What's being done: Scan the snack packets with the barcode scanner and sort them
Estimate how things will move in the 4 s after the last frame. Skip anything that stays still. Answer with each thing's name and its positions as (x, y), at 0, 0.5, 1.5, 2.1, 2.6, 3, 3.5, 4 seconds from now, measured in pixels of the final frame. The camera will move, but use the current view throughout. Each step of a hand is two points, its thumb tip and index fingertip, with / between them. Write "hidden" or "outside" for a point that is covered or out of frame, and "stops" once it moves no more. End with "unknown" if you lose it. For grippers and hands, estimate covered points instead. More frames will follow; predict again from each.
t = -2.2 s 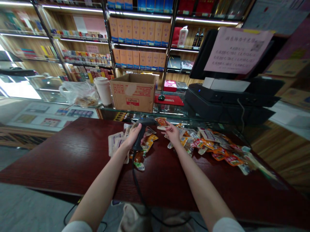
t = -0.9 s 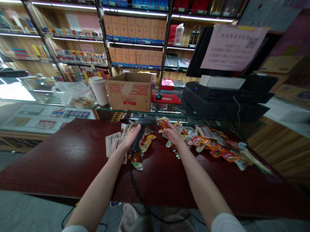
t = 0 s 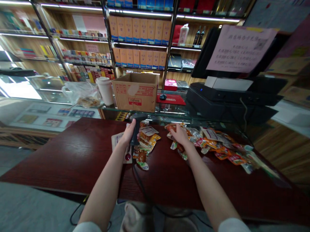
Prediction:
black barcode scanner: (136, 128) (127, 127) (132, 128) (145, 130) (153, 134) (145, 132) (134, 129) (135, 128)
white snack packet with purple label: (149, 131) (149, 131) (158, 133) (169, 127) (172, 128) (168, 130) (168, 133) (169, 135)
yellow snack packet: (154, 139) (154, 139) (154, 139) (154, 139) (154, 139) (154, 139) (154, 139) (158, 144)
left hand: (136, 117)/(142, 127) (126, 117)/(132, 125) (133, 119)/(136, 126) (147, 123)/(148, 132) (157, 129)/(158, 136) (149, 124)/(151, 132) (135, 119)/(139, 127) (135, 118)/(141, 126)
right hand: (171, 130)/(173, 125) (169, 135)/(169, 131) (159, 136)/(165, 131) (169, 130)/(176, 125) (168, 131)/(175, 122) (168, 132)/(173, 123) (167, 135)/(166, 134) (161, 142)/(162, 141)

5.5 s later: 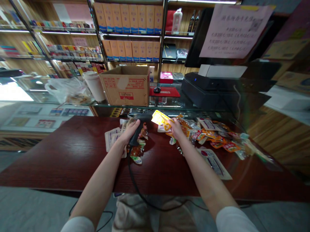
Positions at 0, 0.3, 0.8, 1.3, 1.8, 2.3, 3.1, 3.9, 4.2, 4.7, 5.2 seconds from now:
black barcode scanner: (139, 127) (139, 128) (131, 126) (125, 122) (126, 123) (130, 123) (138, 126) (136, 125) (123, 123) stops
yellow snack packet: (161, 119) (162, 120) (158, 124) (178, 122) (171, 123) stops
clear packet of brown snack: hidden hidden (142, 132) (142, 132) (145, 129) (147, 127) (159, 120) (160, 120) hidden hidden hidden
left hand: (141, 119)/(146, 125) (142, 120)/(143, 128) (132, 115)/(136, 123) (124, 113)/(131, 121) (126, 112)/(132, 120) (131, 114)/(136, 121) (141, 117)/(146, 124) (136, 116)/(141, 123) (123, 113)/(129, 120) (120, 112)/(126, 119) (121, 112)/(129, 119)
right hand: (168, 120)/(170, 121) (167, 120)/(170, 121) (162, 128)/(158, 125) (164, 125)/(165, 123) (148, 131)/(150, 129) (144, 134)/(150, 126) (155, 124)/(169, 111) (159, 125)/(164, 112) (164, 124)/(163, 116) (150, 122)/(150, 119) (143, 120)/(148, 115)

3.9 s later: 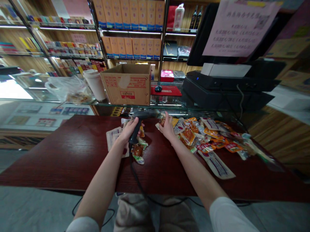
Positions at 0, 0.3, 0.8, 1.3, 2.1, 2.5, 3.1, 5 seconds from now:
black barcode scanner: (138, 125) (125, 123) (122, 121) (124, 122) (145, 129) (144, 127) (139, 124) (141, 128)
clear packet of orange-brown snack: hidden (138, 119) (138, 119) (143, 117) (165, 122) (165, 121) (166, 125) hidden
green-edged brown snack packet: (138, 153) (138, 153) (138, 153) (138, 153) (138, 153) (138, 153) (138, 153) (170, 127)
left hand: (139, 116)/(143, 123) (125, 113)/(131, 120) (121, 112)/(128, 119) (123, 112)/(131, 118) (147, 120)/(151, 130) (146, 119)/(149, 127) (139, 115)/(143, 122) (140, 121)/(148, 128)
right hand: (161, 124)/(165, 112) (166, 124)/(165, 116) (151, 122)/(152, 119) (144, 119)/(150, 115) (161, 124)/(165, 119) (161, 124)/(165, 117) (166, 123)/(162, 120) (171, 118)/(172, 119)

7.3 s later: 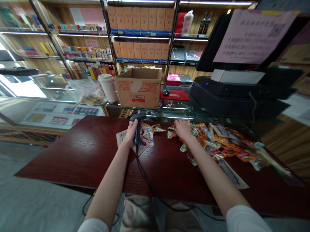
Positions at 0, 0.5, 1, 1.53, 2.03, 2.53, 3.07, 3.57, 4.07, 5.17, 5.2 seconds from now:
black barcode scanner: (138, 127) (138, 128) (149, 132) (152, 134) (145, 131) (138, 129) (131, 127) (129, 127) (144, 130) hidden hidden
slim orange snack packet: (158, 129) (157, 128) (168, 125) (169, 128) (172, 122) (177, 125) hidden hidden hidden hidden hidden
white snack packet with red dot: (143, 146) (143, 146) (143, 146) (143, 146) (143, 146) (143, 146) (145, 143) (149, 142) (170, 122) (179, 132) (178, 133)
left hand: (138, 118)/(142, 125) (139, 119)/(143, 127) (151, 125)/(155, 133) (154, 127)/(158, 135) (147, 122)/(150, 131) unknown
right hand: (175, 127)/(172, 125) (160, 130)/(162, 130) (170, 124)/(173, 124) (167, 129)/(170, 124) (173, 126)/(171, 123) (175, 126)/(176, 123) (149, 140)/(153, 133) (153, 139)/(156, 136) (169, 122)/(172, 124) (174, 126)/(171, 123) (171, 127)/(169, 125)

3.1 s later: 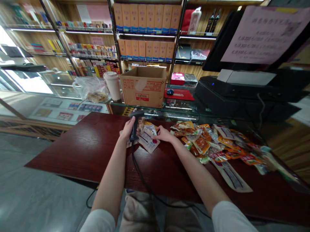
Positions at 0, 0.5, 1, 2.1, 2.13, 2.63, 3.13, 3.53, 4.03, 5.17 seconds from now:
black barcode scanner: (135, 124) (133, 124) (148, 128) hidden hidden hidden (135, 128) (143, 131) (152, 136) (130, 127)
white snack packet with red dot: (149, 141) (154, 140) (175, 122) (184, 132) (182, 132) (183, 126) (183, 126) hidden hidden hidden
orange and silver snack packet: (150, 130) (150, 130) (150, 130) (150, 130) (150, 130) (150, 130) (159, 124) (179, 121) (180, 121) (177, 133)
left hand: (135, 115)/(140, 122) (133, 116)/(139, 123) (150, 122)/(151, 129) unknown
right hand: (152, 138)/(156, 132) (156, 137)/(159, 135) (173, 121)/(175, 124) (178, 125)/(175, 122) (175, 126)/(173, 124) (166, 127)/(165, 124) (159, 127)/(158, 124) (172, 117)/(166, 119) (168, 122)/(164, 119) (166, 130)/(166, 125)

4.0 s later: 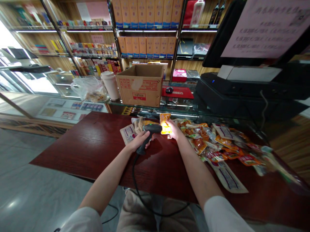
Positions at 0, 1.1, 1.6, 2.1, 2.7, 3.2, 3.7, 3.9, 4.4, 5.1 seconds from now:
black barcode scanner: (147, 136) (127, 127) (128, 126) (130, 126) (133, 128) (122, 127) (125, 127) (125, 126) (129, 126) (129, 127)
orange and silver snack packet: (166, 124) (166, 136) (167, 148) stops
yellow-orange snack packet: (149, 123) (149, 123) (149, 123) (150, 121) (152, 119) (170, 127) (157, 132) stops
clear packet of pale chicken feet: hidden (140, 127) (140, 127) (140, 127) (140, 127) (140, 127) (141, 125) (148, 123) (152, 120) (152, 122)
left hand: (151, 132)/(153, 137) (125, 119)/(132, 125) (126, 118)/(132, 125) (129, 119)/(135, 126) (134, 121)/(138, 127) (120, 118)/(127, 124) (123, 118)/(129, 125) (124, 118)/(130, 125) (127, 119)/(136, 126) (127, 118)/(136, 126)
right hand: (165, 121)/(161, 119) (163, 130)/(164, 124) (169, 137)/(172, 132) unknown

